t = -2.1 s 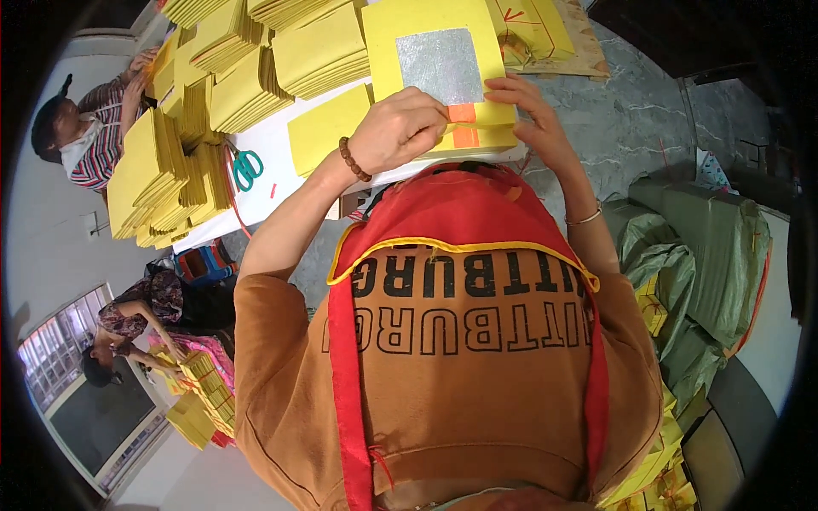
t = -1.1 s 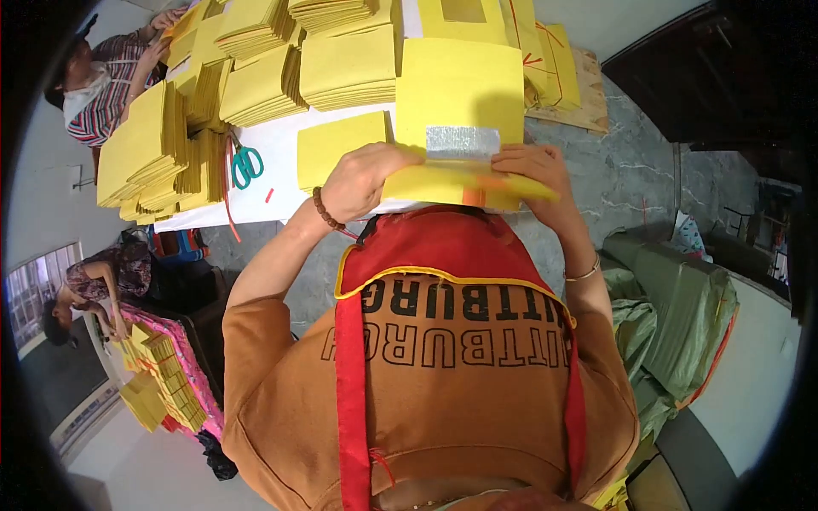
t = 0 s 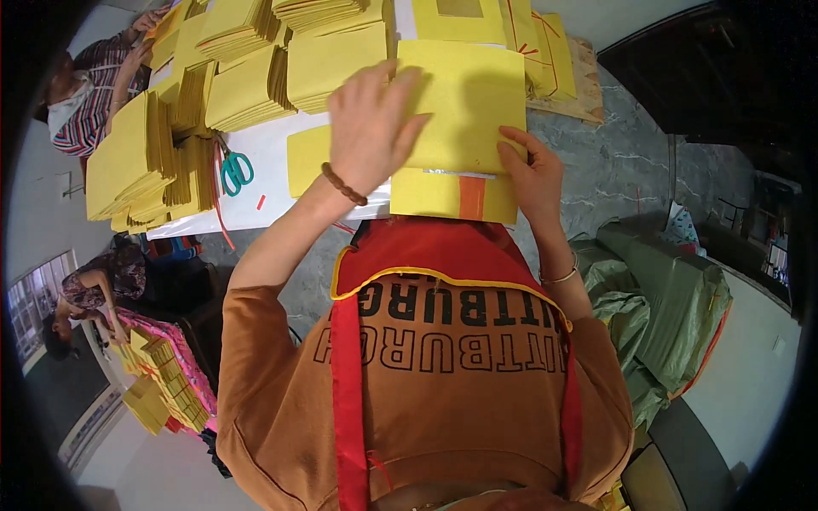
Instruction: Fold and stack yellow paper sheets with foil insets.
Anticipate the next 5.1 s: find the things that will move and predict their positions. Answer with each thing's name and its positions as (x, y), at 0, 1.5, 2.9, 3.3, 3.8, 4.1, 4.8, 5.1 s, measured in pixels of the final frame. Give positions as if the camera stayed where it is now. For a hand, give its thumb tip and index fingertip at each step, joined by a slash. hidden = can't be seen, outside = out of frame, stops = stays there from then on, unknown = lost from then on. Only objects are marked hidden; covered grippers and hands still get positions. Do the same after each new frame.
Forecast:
yellow paper sheet with silver foil: (460, 118) (323, 159) (335, 156) (328, 163) stops
left hand: (433, 126)/(421, 79) (326, 170)/(339, 141) (357, 190)/(359, 165) (399, 172)/(405, 150) (449, 200)/(449, 190) (446, 192)/(443, 188) (438, 182)/(440, 185) (441, 189)/(443, 188)
right hand: (501, 147)/(502, 133) (533, 159)/(527, 138) (523, 157)/(520, 143) (506, 163)/(508, 150) (507, 159)/(505, 149) (506, 156)/(503, 147) (495, 216)/(497, 157) (509, 226)/(500, 156)

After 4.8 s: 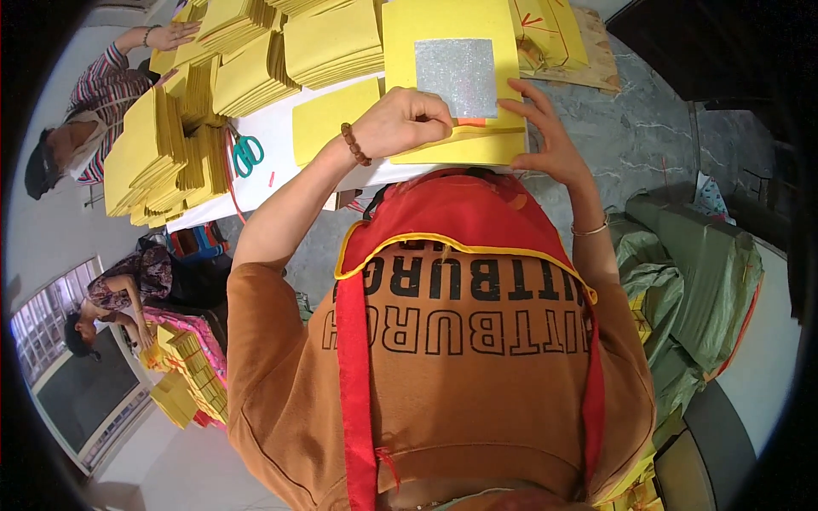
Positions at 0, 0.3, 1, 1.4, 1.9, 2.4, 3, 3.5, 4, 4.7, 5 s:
yellow paper sheet with silver foil: (454, 74) (454, 75) (453, 71) (454, 91) (449, 71) (448, 65) (447, 63) (443, 58) (360, 70) (347, 120) (342, 119)
left hand: (440, 131)/(443, 135) (443, 137)/(445, 137) (403, 138)/(427, 93) (393, 118)/(427, 100) (403, 95)/(406, 87) (404, 80)/(398, 66) (468, 146)/(473, 89) (453, 108)/(468, 71) (326, 107)/(338, 68) (364, 158)/(355, 123) (364, 150)/(349, 119)
right hand: (505, 164)/(499, 104) (519, 170)/(502, 102) (510, 124)/(502, 112) (513, 120)/(504, 102) (502, 83)/(503, 57) (497, 82)/(502, 59) (497, 94)/(506, 65) (486, 134)/(486, 92) (543, 103)/(536, 82) (534, 109)/(530, 92) (509, 123)/(507, 107)

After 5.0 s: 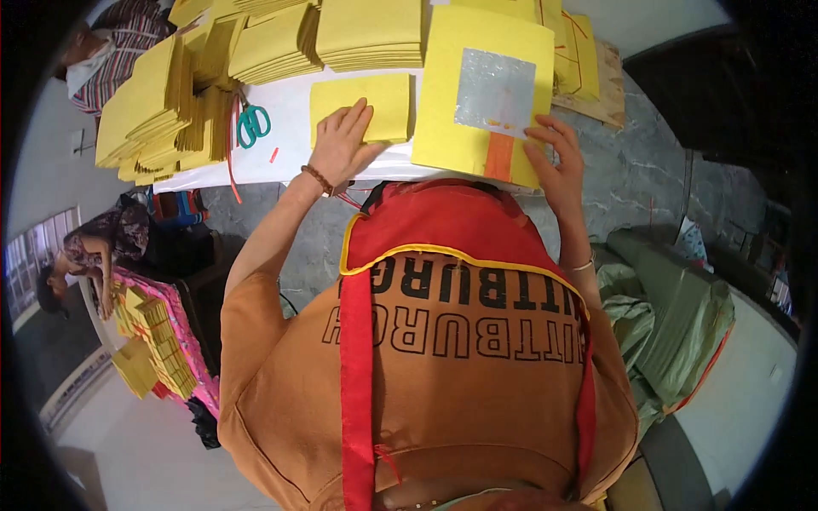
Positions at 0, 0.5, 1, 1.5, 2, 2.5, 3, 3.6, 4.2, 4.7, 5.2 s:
yellow paper sheet with silver foil: (492, 92) (492, 92) (494, 94) (494, 91) (493, 86) (506, 103) (493, 86) (491, 87) (493, 89) (348, 99) (364, 109)
left hand: (376, 142)/(368, 108) (465, 171)/(475, 149) (467, 162)/(471, 156) (464, 154)/(465, 153) (415, 108)/(455, 96) (442, 109)/(441, 100) (444, 80)/(436, 74) (501, 148)/(522, 100) (499, 133)/(521, 98) (336, 114)/(354, 85) (383, 153)/(377, 110)
right hand: (528, 146)/(530, 130) (524, 145)/(527, 131) (524, 144)/(527, 130) (534, 151)/(528, 135) (524, 152)/(525, 135) (527, 143)/(527, 130) (529, 112)/(540, 89) (529, 117)/(538, 94) (527, 151)/(527, 113) (571, 134)/(577, 112) (554, 136)/(554, 116)

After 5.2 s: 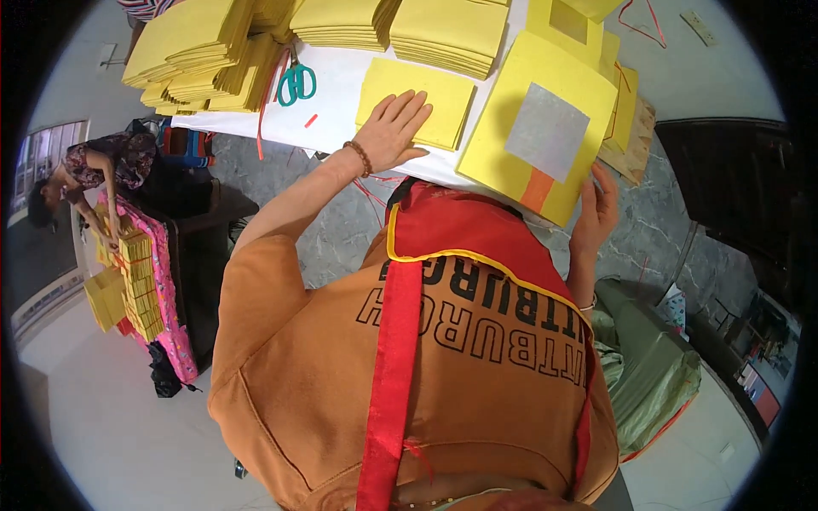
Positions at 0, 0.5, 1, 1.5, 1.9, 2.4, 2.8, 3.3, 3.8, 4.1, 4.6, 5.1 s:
yellow paper sheet with silver foil: (417, 103) (419, 95) (407, 87) stops
yellow paper sheet with silver foil: (544, 130) (544, 130) (546, 132) (545, 131) (547, 130) (549, 131) (548, 129) (547, 126) (558, 138) (553, 117) stops
left hand: (421, 150)/(430, 108) (437, 117)/(451, 87) (511, 196)/(524, 180) (515, 186)/(514, 181) (514, 180)/(512, 177) (513, 177)/(514, 176) (515, 177)/(514, 176) (478, 140)/(513, 123) (501, 125)/(490, 120) (508, 102)/(489, 107) (504, 98)/(495, 90) (532, 194)/(567, 153)
right hand: (588, 184)/(593, 166) (558, 184)/(566, 169) (562, 181)/(565, 168) (564, 179)/(564, 168) (595, 188)/(567, 171) (589, 202)/(568, 176) (550, 217)/(562, 176) (560, 187)/(564, 171) (562, 181)/(566, 163) (576, 157)/(595, 134) (574, 149)/(587, 133) (576, 149)/(588, 132)

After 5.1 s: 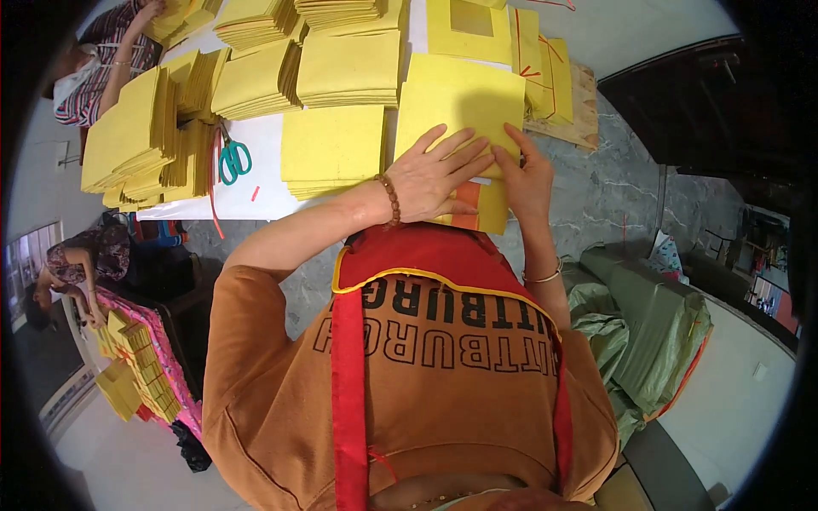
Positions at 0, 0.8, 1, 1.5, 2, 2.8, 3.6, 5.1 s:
yellow paper sheet with silver foil: (460, 128) (463, 123) (436, 128) (342, 146) (340, 147) (323, 139) stops
left hand: (467, 208)/(489, 158) (472, 165)/(487, 137) (424, 151)/(450, 116) (344, 175)/(356, 146) (346, 183)/(356, 141) (440, 212)/(438, 203) (433, 194)/(434, 193) (419, 125)/(404, 137)
right hand: (498, 150)/(507, 128) (494, 195)/(504, 155) (507, 191)/(535, 154) (490, 196)/(491, 168) (488, 196)/(492, 168) (490, 190)/(487, 173) (513, 189)/(493, 174) (496, 154)/(508, 129)

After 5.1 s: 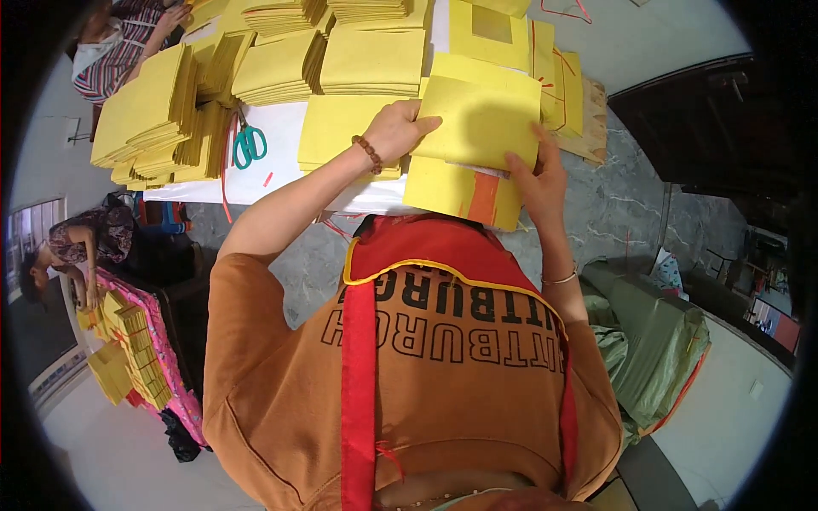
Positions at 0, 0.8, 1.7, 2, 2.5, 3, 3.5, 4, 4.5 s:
yellow paper sheet with silver foil: (478, 124) (475, 123) (477, 127) (474, 123) (436, 118) (358, 136) stops
left hand: (438, 121)/(422, 133) (430, 112)/(419, 101) (478, 185)/(490, 137) (466, 166)/(486, 132) (419, 141)/(441, 106) (350, 168)/(363, 136) (353, 175)/(370, 123) (451, 214)/(467, 189) (455, 193)/(452, 187)
right hand: (512, 154)/(524, 131) (506, 151)/(516, 131) (491, 190)/(495, 165) (492, 196)/(497, 159) (548, 175)/(559, 147) (522, 180)/(524, 158) (515, 182)/(517, 163) (512, 175)/(508, 167) (513, 173)/(507, 165)

